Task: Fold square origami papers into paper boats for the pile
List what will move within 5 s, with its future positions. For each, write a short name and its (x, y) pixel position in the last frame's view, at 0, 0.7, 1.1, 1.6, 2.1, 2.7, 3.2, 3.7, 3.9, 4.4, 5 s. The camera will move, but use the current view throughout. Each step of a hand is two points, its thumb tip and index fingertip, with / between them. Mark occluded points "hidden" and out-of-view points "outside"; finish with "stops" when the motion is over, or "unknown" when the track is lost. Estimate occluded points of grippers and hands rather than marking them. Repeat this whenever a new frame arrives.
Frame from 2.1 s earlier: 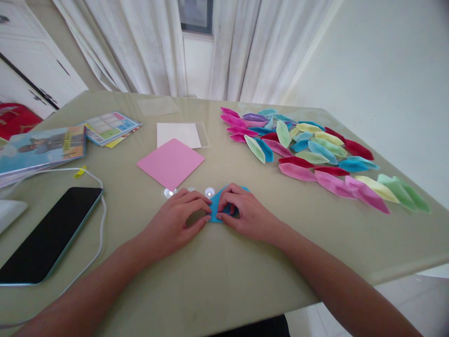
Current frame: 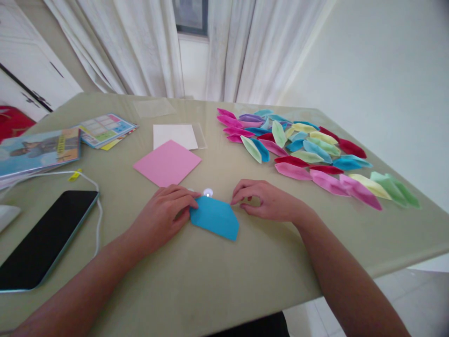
blue folded origami paper: (215, 217) (212, 214) (209, 209) (209, 209) (209, 208) (210, 213) (210, 213) (210, 213) (210, 213) (210, 212) (203, 214)
left hand: (189, 207)/(197, 209) (217, 247)/(220, 236) (216, 231)/(215, 231) (213, 224)/(213, 226) (214, 227)/(215, 226) (210, 229)/(213, 229) (210, 226)/(208, 230) (208, 228)/(206, 230) (208, 228)/(207, 230) (204, 222)/(208, 227) (194, 201)/(190, 194)
right hand: (242, 207)/(230, 209) (225, 224)/(224, 222) (226, 226)/(221, 229) (222, 237)/(225, 238) (222, 236)/(223, 238) (227, 236)/(224, 239) (226, 237)/(225, 241) (226, 241)/(224, 239) (226, 245)/(219, 238) (224, 250)/(234, 247) (216, 235)/(222, 229)

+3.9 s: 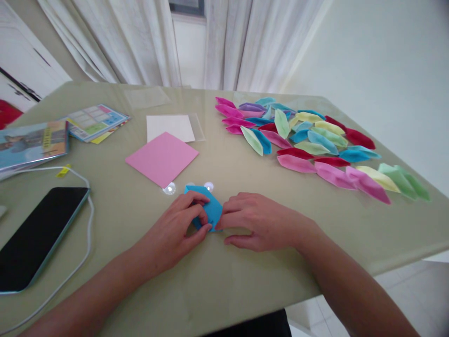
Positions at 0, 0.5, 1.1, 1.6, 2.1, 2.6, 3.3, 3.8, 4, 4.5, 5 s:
blue folded origami paper: (208, 209) (208, 208) (201, 210) (203, 193) (208, 188) (212, 182) (208, 184) (209, 183) (209, 183) (208, 184) (209, 180)
left hand: (207, 224)/(206, 226) (202, 219)/(207, 224) (191, 196)/(187, 189) (191, 187)/(184, 183) (193, 189)/(188, 193) (194, 193)/(190, 169) (196, 197)/(189, 167) (196, 196)/(189, 165) (195, 196)/(188, 166) (198, 198)/(197, 185) (198, 198)/(194, 183)
right hand: (225, 242)/(218, 235) (223, 248)/(233, 244) (215, 232)/(221, 225) (219, 199)/(219, 188) (226, 190)/(225, 181) (229, 179)/(227, 168) (224, 183)/(223, 171) (224, 186)/(227, 169) (225, 186)/(230, 172) (226, 183)/(229, 170) (232, 186)/(228, 168)

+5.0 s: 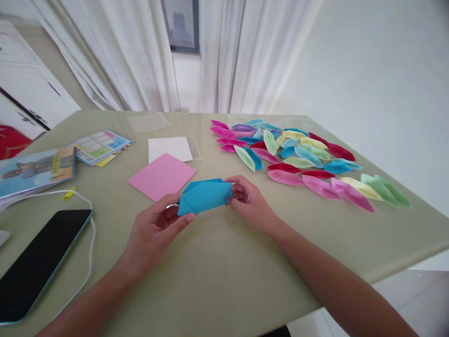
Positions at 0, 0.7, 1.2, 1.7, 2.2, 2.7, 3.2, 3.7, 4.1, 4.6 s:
blue folded origami paper: (206, 197) (197, 192) (214, 223) (221, 231) (217, 239) (213, 236) (212, 227) (213, 228) (216, 227) (218, 225)
left hand: (196, 215)/(192, 200) (177, 194)/(177, 190) (193, 214)/(188, 212) (198, 227)/(193, 238) (202, 229)/(196, 232) (204, 229)/(203, 221) (203, 231)/(205, 212) (206, 225)/(205, 222) (206, 231)/(204, 226) (201, 222)/(208, 216)
right hand: (227, 202)/(224, 185) (217, 209)/(221, 209) (227, 214)/(223, 212) (225, 223)/(222, 218) (219, 227)/(225, 229) (218, 237)/(218, 233) (211, 240)/(212, 232) (211, 243)/(212, 235) (211, 241)/(213, 236) (210, 230)/(217, 225)

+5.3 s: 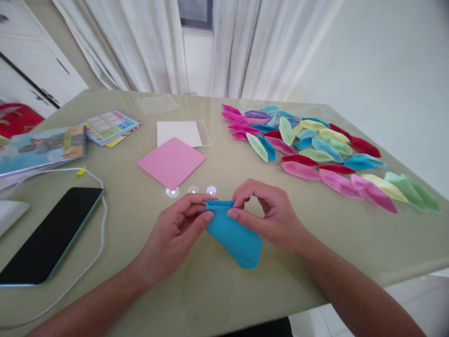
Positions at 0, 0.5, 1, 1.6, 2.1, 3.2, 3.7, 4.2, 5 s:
blue folded origami paper: (233, 232) (229, 234) (227, 242) (225, 241) (220, 245) (222, 239) (225, 234) (221, 197) (225, 198)
left hand: (213, 211)/(217, 200) (212, 210)/(215, 209) (213, 212)/(217, 212) (213, 212)/(219, 207) (212, 210)/(213, 209) (213, 208)/(216, 207) (217, 213)/(218, 210) (207, 197)/(204, 202) (214, 209)/(211, 190)
right hand: (230, 213)/(234, 208) (227, 215)/(228, 205) (221, 215)/(226, 214) (222, 215)/(222, 213) (221, 218)/(219, 212) (222, 207)/(220, 210) (223, 207)/(222, 209) (233, 191)/(233, 177) (235, 193)/(246, 180)

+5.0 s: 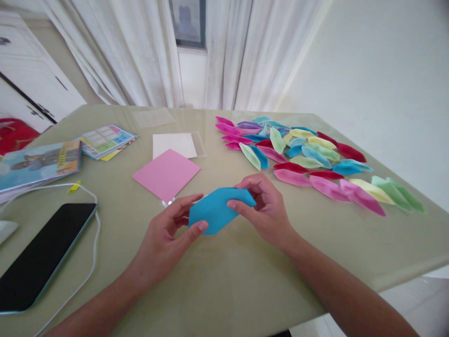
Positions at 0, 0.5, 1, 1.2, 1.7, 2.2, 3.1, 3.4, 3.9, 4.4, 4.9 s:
blue folded origami paper: (219, 209) (211, 214) (200, 242) (206, 255) (206, 272) (221, 272) (231, 274) (234, 278) (233, 284) (236, 278) (244, 284)
left hand: (208, 220)/(205, 201) (199, 210)/(197, 198) (202, 226)/(206, 202) (208, 226)/(214, 209) (209, 239)/(212, 223) (216, 259)/(218, 242) (217, 265)/(219, 250) (219, 267)/(219, 254) (213, 257)/(213, 251) (218, 266)/(215, 251) (213, 245)/(218, 242)
right hand: (228, 203)/(238, 190) (229, 215)/(234, 196) (228, 221)/(234, 229) (228, 224)/(235, 232) (222, 232)/(229, 234) (220, 237)/(228, 237) (223, 238)/(229, 235) (221, 242)/(229, 238) (227, 234)/(234, 239) (225, 234)/(229, 235) (222, 234)/(227, 234)

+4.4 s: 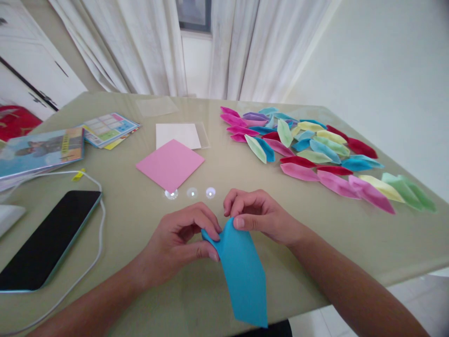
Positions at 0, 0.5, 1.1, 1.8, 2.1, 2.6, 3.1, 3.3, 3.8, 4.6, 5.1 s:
blue folded origami paper: (242, 270) (250, 275) (239, 272) (233, 235) (233, 237) (232, 239) (233, 240) (233, 240) (227, 235) (210, 193) (214, 194)
left hand: (224, 257)/(220, 242) (218, 236)/(223, 233) (221, 234)/(225, 233) (213, 216)/(220, 211) (216, 222)/(218, 215) (216, 222)/(214, 220) (215, 217)/(214, 220) (215, 220)/(216, 223) (212, 213)/(211, 219) (201, 195)/(196, 198) (201, 196)/(200, 198)
right hand: (232, 226)/(235, 227) (228, 226)/(233, 226) (223, 232)/(231, 228) (225, 226)/(228, 219) (224, 228)/(227, 221) (223, 228)/(228, 223) (223, 224)/(227, 223) (223, 222)/(227, 222) (221, 218)/(226, 212) (231, 195)/(233, 196) (230, 193)/(232, 190)

